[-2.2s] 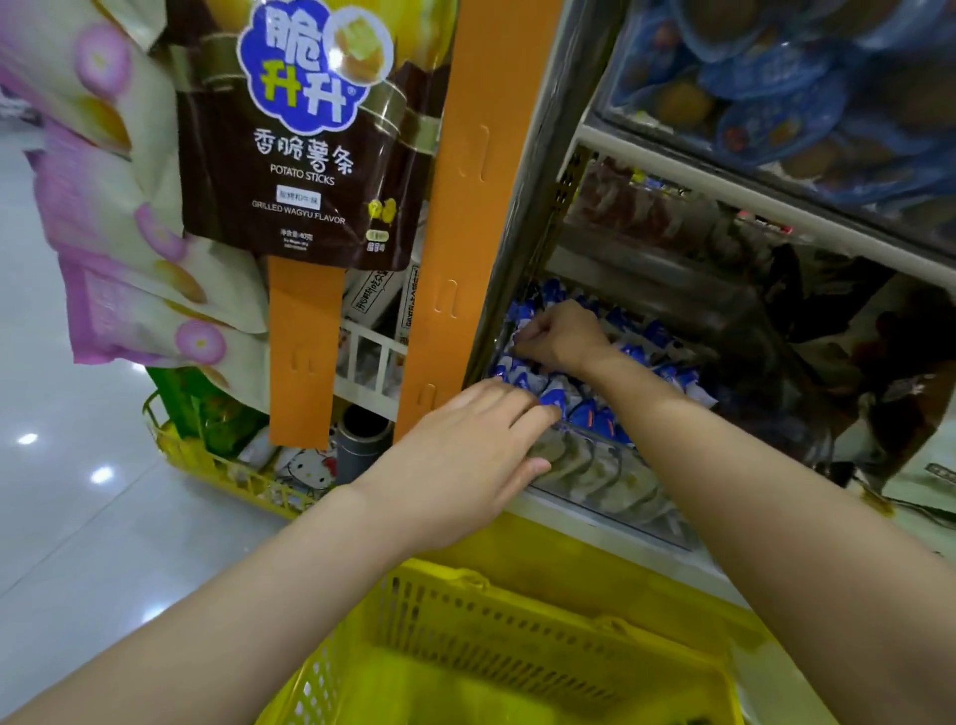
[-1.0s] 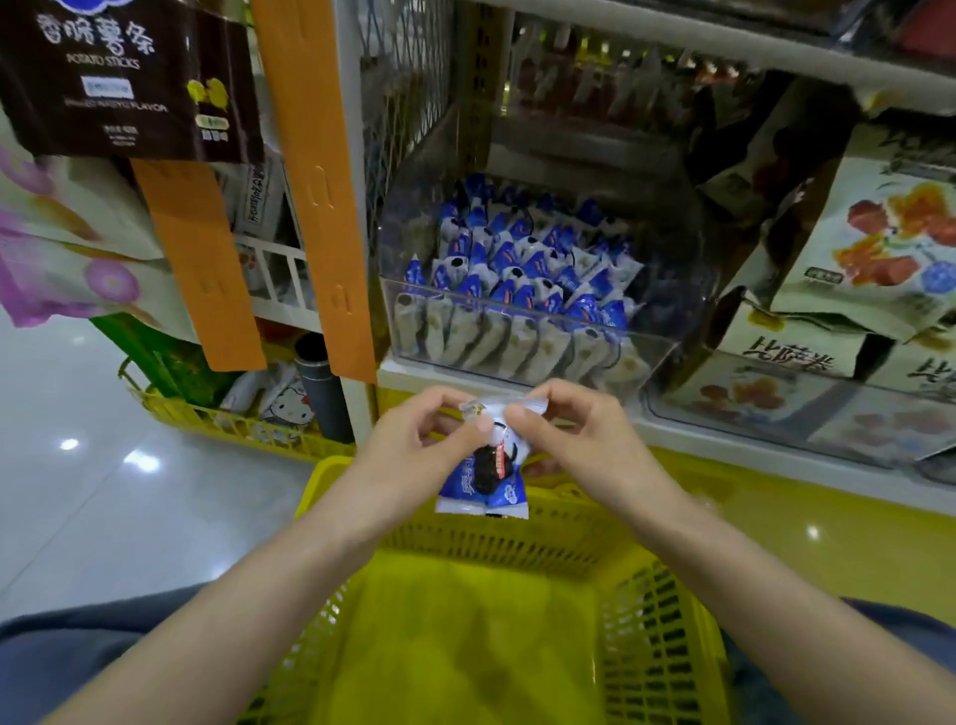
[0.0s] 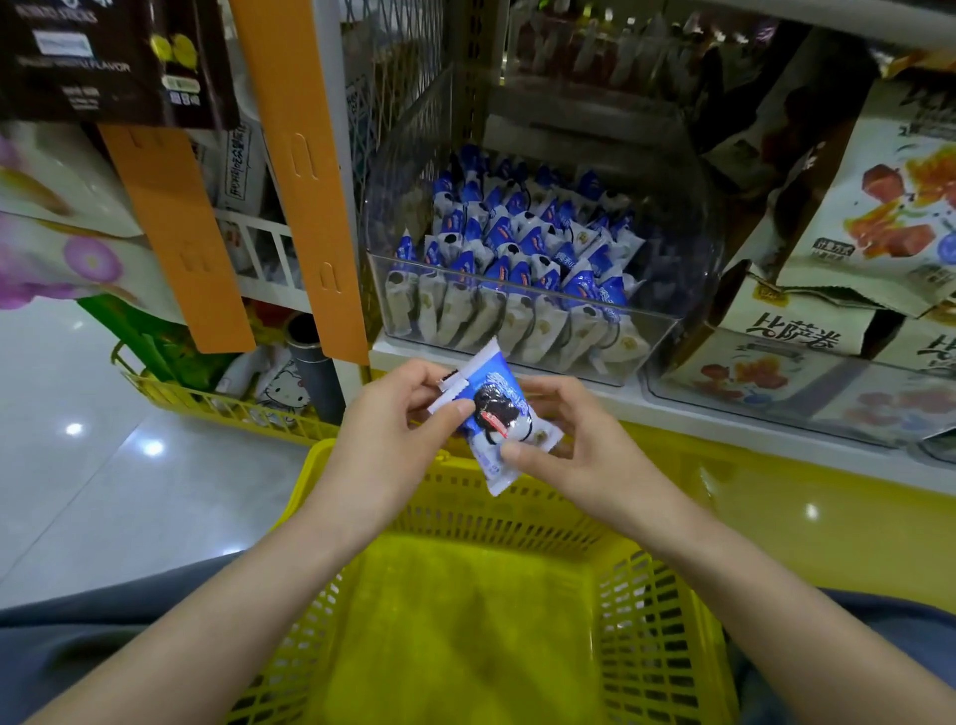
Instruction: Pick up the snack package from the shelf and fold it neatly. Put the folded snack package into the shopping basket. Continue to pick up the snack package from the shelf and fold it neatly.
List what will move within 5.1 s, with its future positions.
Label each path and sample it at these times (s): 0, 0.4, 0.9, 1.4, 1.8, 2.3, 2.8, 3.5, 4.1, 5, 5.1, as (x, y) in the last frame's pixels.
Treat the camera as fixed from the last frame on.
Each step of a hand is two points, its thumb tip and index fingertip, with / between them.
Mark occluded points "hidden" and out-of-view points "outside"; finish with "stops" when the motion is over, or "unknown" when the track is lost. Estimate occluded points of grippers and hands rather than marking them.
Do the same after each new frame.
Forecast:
blue and white cookie snack packet: (494, 414) (513, 454) (543, 475) (563, 597) (535, 629) (522, 628) stops
blue and white cookie snack packet: hidden hidden hidden hidden hidden hidden hidden hidden (484, 160) (524, 443) (528, 446)
left hand: (467, 400)/(469, 397) (489, 409)/(482, 420) (539, 485)/(518, 442) (551, 613)/(541, 593) (529, 640)/(518, 628) (519, 607)/(509, 585) (524, 393)/(519, 351) (456, 283)/(451, 253) (453, 281)/(459, 245) (525, 438)/(515, 417) (522, 433)/(513, 409)
right hand: (497, 443)/(504, 390) (522, 384)/(522, 416) (570, 421)/(571, 434) (690, 553)/(692, 537) (693, 553)/(679, 546) (694, 556)/(690, 538) (614, 424)/(600, 399) (440, 212)/(457, 216) (528, 108)/(525, 100) (516, 412)/(509, 407) (515, 416)/(509, 408)

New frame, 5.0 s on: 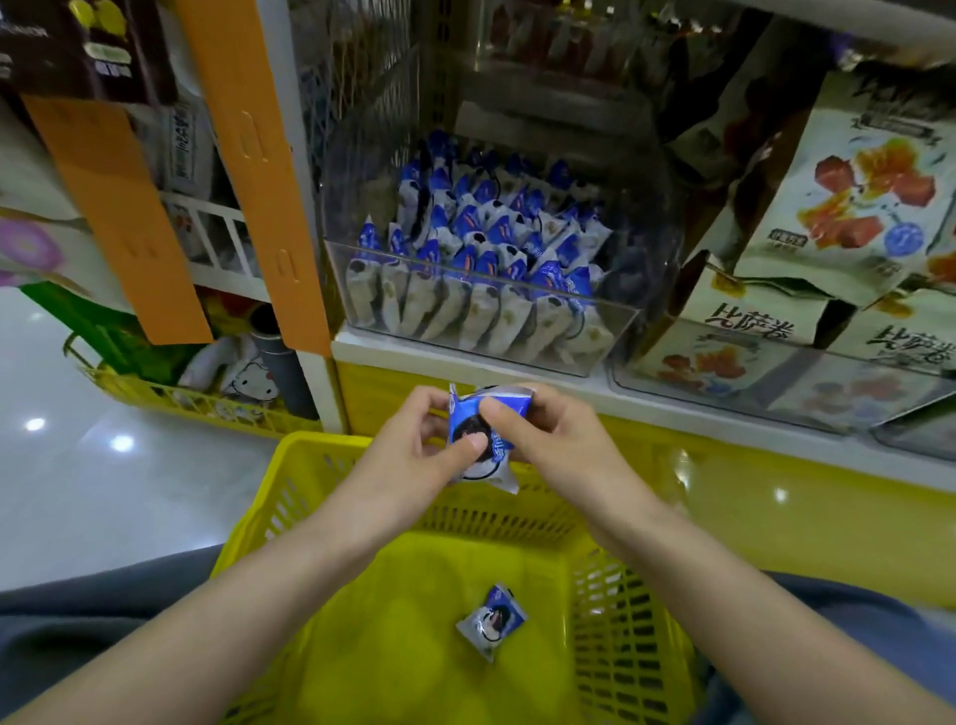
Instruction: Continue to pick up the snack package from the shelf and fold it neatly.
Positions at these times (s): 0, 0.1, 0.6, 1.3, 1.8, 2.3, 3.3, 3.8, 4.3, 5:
blue and white cookie snack packet: (485, 435) (488, 438) (462, 417) (498, 396) (451, 415) (471, 408) (484, 421) (474, 436) (484, 419) (446, 382)
left hand: (487, 430)/(476, 408) (483, 424)/(474, 400) (435, 382)/(433, 411) (476, 438)/(471, 400) (446, 395)/(459, 385) (470, 420)/(459, 373) (469, 413)/(471, 383) (446, 412)/(439, 435) (461, 431)/(480, 402) (426, 347)/(462, 358)
right hand: (477, 403)/(470, 398) (476, 408)/(469, 400) (457, 449)/(461, 425) (493, 404)/(495, 389) (471, 429)/(467, 386) (486, 408)/(478, 406) (473, 422)/(475, 404) (461, 438)/(474, 417) (463, 429)/(486, 387) (439, 434)/(457, 381)

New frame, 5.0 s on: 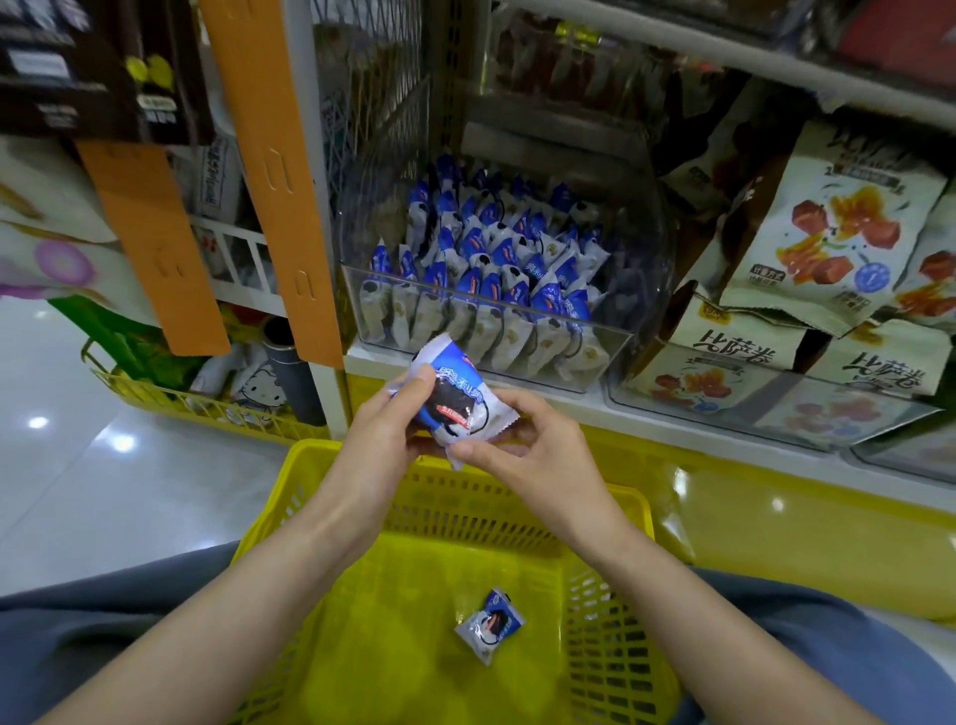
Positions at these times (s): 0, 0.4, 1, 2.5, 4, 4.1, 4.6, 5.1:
blue and white cookie snack packet: (453, 399) (453, 325) (319, 234) (346, 284) (387, 318) (406, 332) (463, 428) (488, 372)
left hand: (435, 367)/(467, 377) (462, 329)/(477, 323) (320, 236)/(329, 213) (352, 277)/(372, 264) (376, 283)/(405, 278) (399, 297)/(426, 279) (465, 361)/(452, 395) (464, 384)/(470, 367)
right hand: (445, 447)/(462, 398) (475, 354)/(456, 334) (431, 235)/(456, 258) (428, 166)/(429, 208) (433, 192)/(418, 211) (418, 256)/(412, 267) (464, 385)/(469, 389) (531, 371)/(523, 373)

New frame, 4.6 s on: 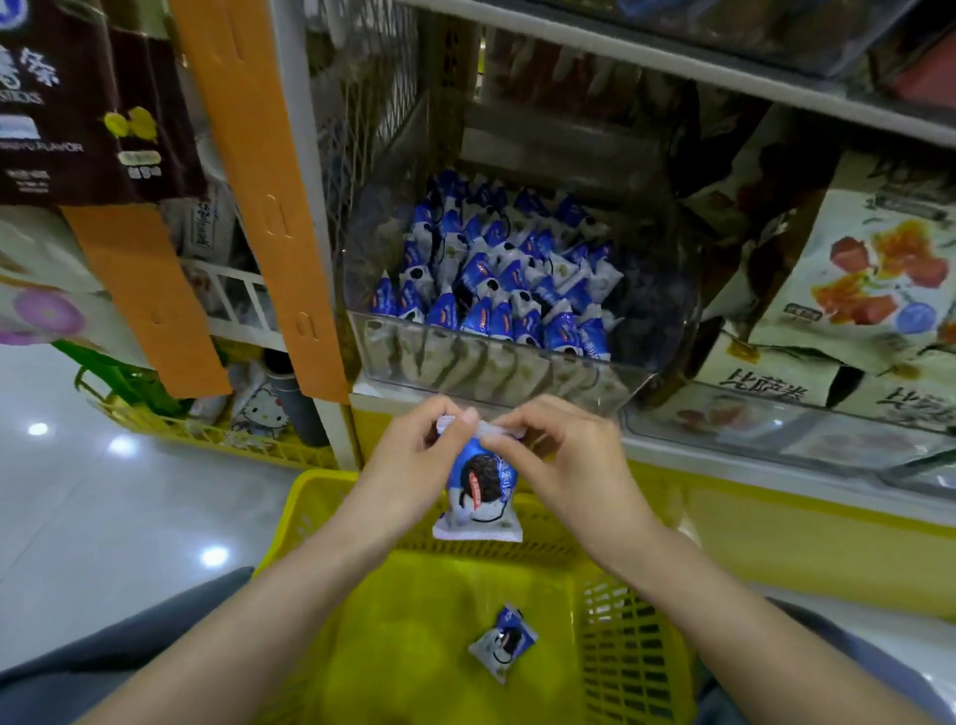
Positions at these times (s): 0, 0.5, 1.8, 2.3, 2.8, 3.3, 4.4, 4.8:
blue and white cookie snack packet: (481, 481) (504, 416) (476, 424) (495, 434) (502, 452) (503, 456) (483, 477) (497, 452)
left hand: (480, 408)/(469, 448) (479, 430)/(486, 411) (448, 395)/(501, 439) (492, 435)/(478, 391) (483, 456)/(502, 443) (481, 455)/(498, 419) (479, 434)/(468, 454) (521, 463)/(518, 433)
right hand: (480, 434)/(485, 438) (549, 411)/(541, 415) (505, 449)/(507, 448) (508, 429)/(485, 427) (489, 450)/(495, 429) (489, 450)/(494, 427) (467, 465)/(481, 451) (479, 470)/(504, 416)

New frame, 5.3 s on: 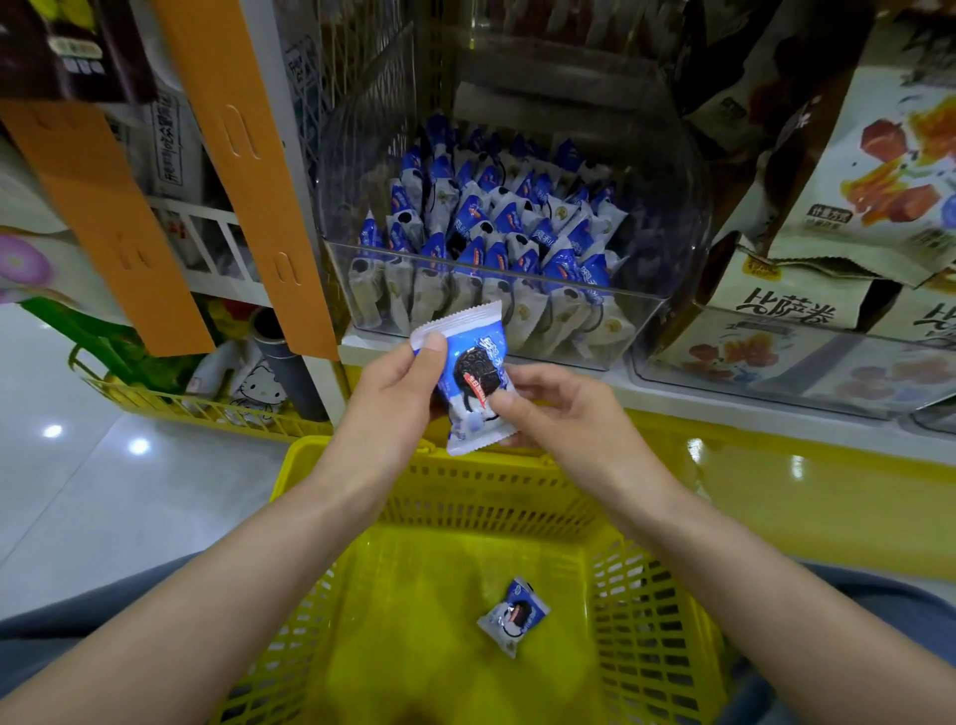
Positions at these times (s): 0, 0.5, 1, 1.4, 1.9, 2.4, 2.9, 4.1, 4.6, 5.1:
blue and white cookie snack packet: (469, 377) (470, 379) (516, 139) (445, 194) (426, 213) hidden hidden hidden hidden hidden
blue and white cookie snack packet: hidden hidden hidden hidden hidden (469, 217) (471, 152) (477, 451) (478, 372) (483, 420)
left hand: (439, 332)/(484, 351) (450, 312)/(462, 336) (423, 248)/(420, 245) (414, 256)/(416, 269) (407, 245)/(416, 272) (414, 260)/(418, 272) (412, 230)/(430, 237) (476, 381)/(474, 411) (465, 374)/(467, 356) (471, 391)/(481, 375)
right hand: (484, 393)/(479, 373) (470, 395)/(473, 366) (517, 149)/(533, 128) (447, 187)/(464, 176) (407, 196)/(431, 218) (464, 213)/(484, 230) (465, 151)/(482, 122) (483, 398)/(477, 399) (534, 361)/(511, 365) (491, 394)/(478, 389)

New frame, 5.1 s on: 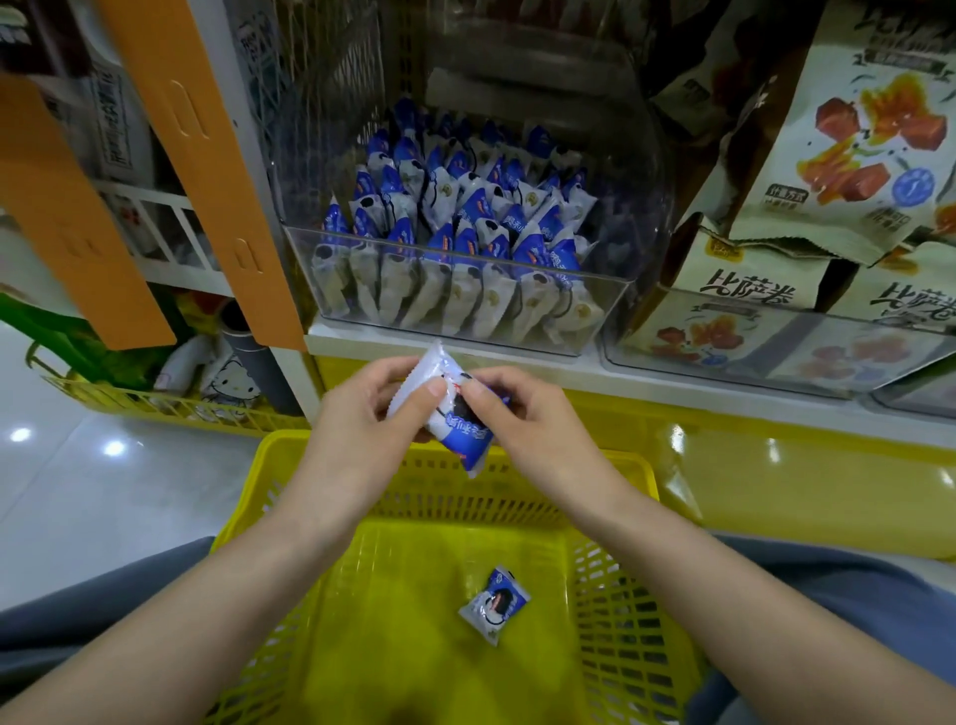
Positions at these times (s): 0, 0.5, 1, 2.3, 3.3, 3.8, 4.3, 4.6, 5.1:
blue and white cookie snack packet: (451, 407) (449, 446) (485, 403) (473, 395) (460, 435) (461, 413) (444, 405) (434, 389) (455, 266)
left hand: (438, 377)/(448, 361) (441, 389)/(441, 412) (442, 391)/(437, 380) (468, 414)/(464, 379) (446, 398)/(428, 402) (426, 399)/(452, 373) (449, 370)/(466, 360) (419, 338)/(448, 348) (338, 218)/(376, 203)
right hand: (459, 380)/(447, 376) (443, 395)/(437, 400) (489, 362)/(491, 370) (475, 392)/(473, 396) (436, 447)/(444, 403) (447, 419)/(455, 369) (427, 459)/(454, 358) (454, 403)/(446, 381) (483, 289)/(472, 268)

